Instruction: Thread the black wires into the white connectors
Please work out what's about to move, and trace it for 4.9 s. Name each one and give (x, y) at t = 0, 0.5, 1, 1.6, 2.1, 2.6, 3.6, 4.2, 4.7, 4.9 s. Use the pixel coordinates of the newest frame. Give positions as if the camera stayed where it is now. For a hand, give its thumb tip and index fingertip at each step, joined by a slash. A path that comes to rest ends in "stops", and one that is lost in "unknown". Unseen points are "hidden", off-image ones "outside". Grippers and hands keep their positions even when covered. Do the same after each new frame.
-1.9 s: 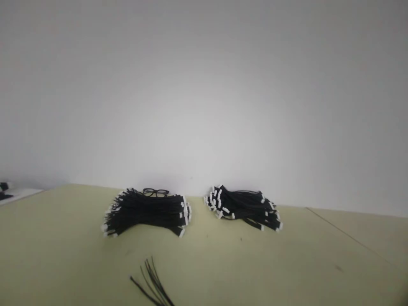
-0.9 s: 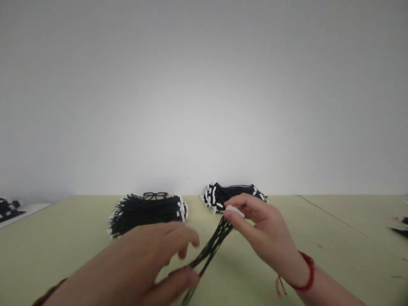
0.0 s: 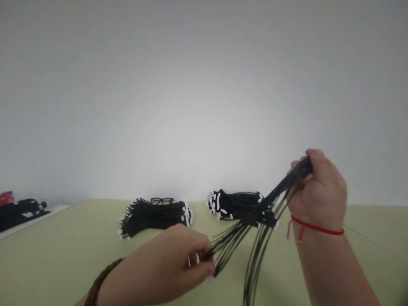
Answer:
black wire harness with white connectors: (258, 217) (271, 222) (239, 199) (232, 219) (218, 221) (201, 218) (194, 208) (205, 224) (216, 223) (204, 230)
left hand: (211, 266)/(203, 276) (200, 227)/(210, 225) (183, 189)/(193, 195) (211, 239)/(197, 248) (139, 185)/(189, 186) (154, 175)/(199, 176) (136, 189)/(183, 178) unknown
right hand: (310, 150)/(308, 158) (298, 147)/(292, 151) (267, 157)/(261, 161) (245, 173)/(246, 171) (237, 199)/(236, 188) (218, 200)/(216, 202) (236, 207)/(236, 219) (216, 205)/(208, 210) (214, 203)/(205, 187) (211, 214)/(193, 207)

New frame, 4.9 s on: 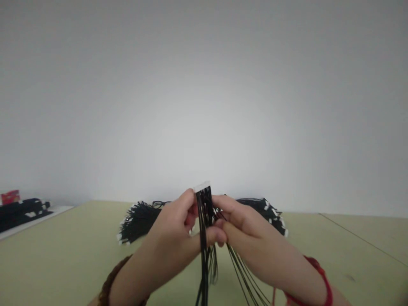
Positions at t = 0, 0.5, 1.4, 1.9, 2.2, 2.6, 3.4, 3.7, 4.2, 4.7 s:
black wire harness with white connectors: (207, 242) (202, 246) (197, 245) (194, 232) (193, 232) (199, 231) (205, 241) (205, 248) (190, 229) (175, 195)
left hand: (221, 235)/(206, 217) (217, 210)/(217, 217) (208, 200)/(204, 226) (192, 182)/(209, 197) (192, 183)/(207, 197) (203, 192)/(211, 195) (190, 210)/(199, 218) (216, 228)/(204, 209) (194, 194)/(192, 214) (162, 170)/(157, 181)
right hand: (216, 224)/(196, 216) (209, 226)/(216, 224) (211, 223)/(212, 226) (209, 227)/(212, 242) (211, 228)/(209, 242) (192, 231)/(190, 219) (219, 200)/(218, 206) (197, 220)/(202, 239) (234, 217)/(210, 189) (253, 189)/(242, 198)

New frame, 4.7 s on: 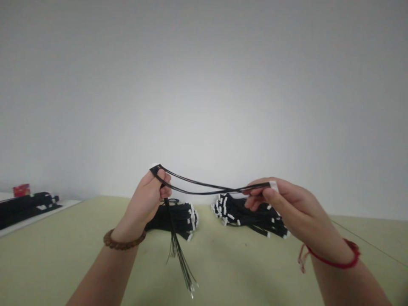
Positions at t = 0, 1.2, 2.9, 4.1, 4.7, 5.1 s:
black wire harness with white connectors: (185, 194) (215, 248) (222, 281) (217, 282) (212, 280) (211, 281)
left hand: (171, 169)/(166, 179) (218, 209)/(211, 234) (229, 243)/(227, 254) (212, 250)/(213, 272) (215, 255)/(211, 271) (215, 255)/(209, 271)
right hand: (265, 191)/(252, 198) (229, 205)/(217, 199) (212, 269)/(217, 275) (212, 271)/(220, 275) (211, 261)/(221, 271) (213, 266)/(218, 275)

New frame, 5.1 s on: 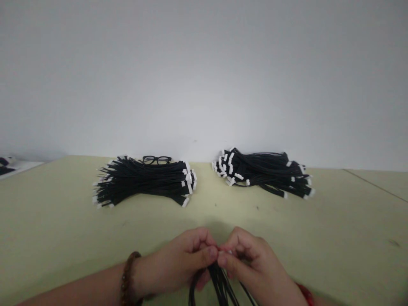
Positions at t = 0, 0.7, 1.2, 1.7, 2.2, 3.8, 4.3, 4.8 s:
black wire harness with white connectors: (218, 281) (208, 262) (210, 261) (209, 251) (206, 248) (206, 250) (206, 254) (210, 263)
right hand: (219, 255)/(227, 263) (216, 258)/(222, 261) (213, 255)/(225, 261) (241, 292)/(219, 239) (231, 270)/(229, 279) (240, 250)/(249, 276) unknown

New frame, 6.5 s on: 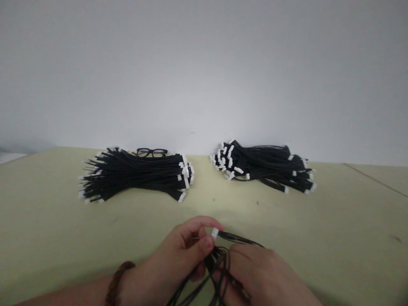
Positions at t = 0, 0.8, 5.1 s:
left hand: (218, 237)/(221, 232) (216, 236)/(220, 231) (208, 232)/(214, 227)
right hand: (228, 274)/(222, 289) (234, 276)/(232, 295) (239, 281)/(235, 301)

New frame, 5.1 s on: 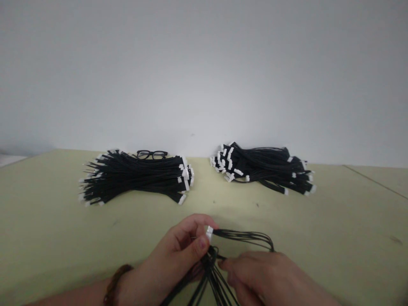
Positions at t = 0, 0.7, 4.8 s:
right hand: (240, 284)/(236, 304) (223, 275)/(217, 283) unknown

